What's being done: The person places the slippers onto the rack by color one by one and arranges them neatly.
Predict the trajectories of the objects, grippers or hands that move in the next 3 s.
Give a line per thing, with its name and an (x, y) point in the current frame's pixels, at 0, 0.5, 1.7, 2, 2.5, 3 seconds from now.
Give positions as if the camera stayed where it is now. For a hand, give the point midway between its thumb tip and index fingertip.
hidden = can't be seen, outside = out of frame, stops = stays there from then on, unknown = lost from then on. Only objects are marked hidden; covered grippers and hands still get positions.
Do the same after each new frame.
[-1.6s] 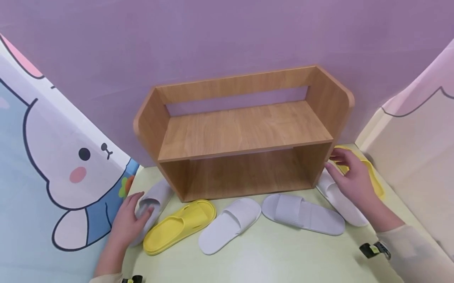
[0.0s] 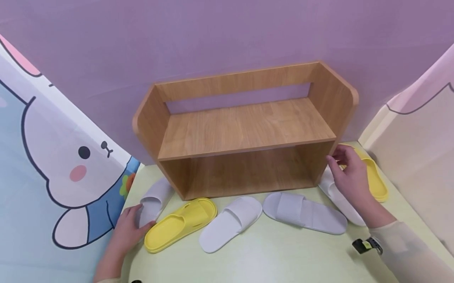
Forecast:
light grey slipper: (150, 208) (151, 208) (139, 194) (132, 193) (136, 192) (145, 186)
left hand: (147, 214) (145, 214) (131, 205) (126, 207) (128, 204) (134, 198)

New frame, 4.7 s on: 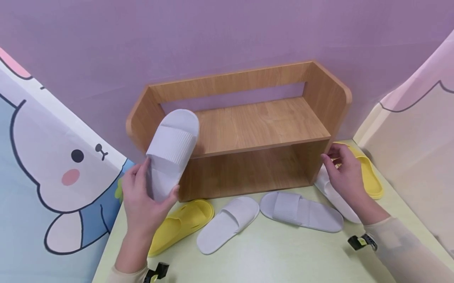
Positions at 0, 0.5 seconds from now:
light grey slipper: (170, 156) (178, 141)
left hand: (161, 173) (173, 157)

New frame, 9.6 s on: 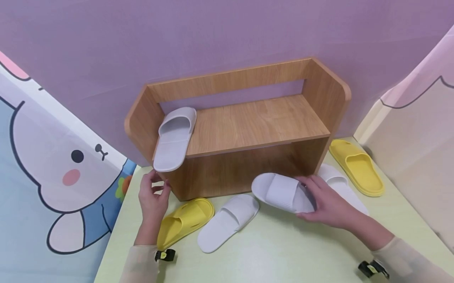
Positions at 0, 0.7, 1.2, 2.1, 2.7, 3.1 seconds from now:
light grey slipper: (292, 195) (281, 182) (271, 168) (247, 137) (232, 134) (225, 131)
right hand: (295, 198) (286, 185) (278, 172) (252, 141) (234, 134) (227, 131)

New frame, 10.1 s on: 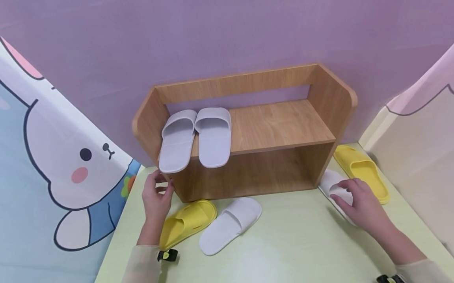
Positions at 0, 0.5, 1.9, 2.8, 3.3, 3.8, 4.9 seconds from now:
white slipper: (343, 196) (343, 196) (344, 195) (361, 167) (367, 166) (363, 166) (304, 137)
right hand: (335, 194) (341, 197) (341, 202) (358, 182) (363, 186) (358, 184) (304, 156)

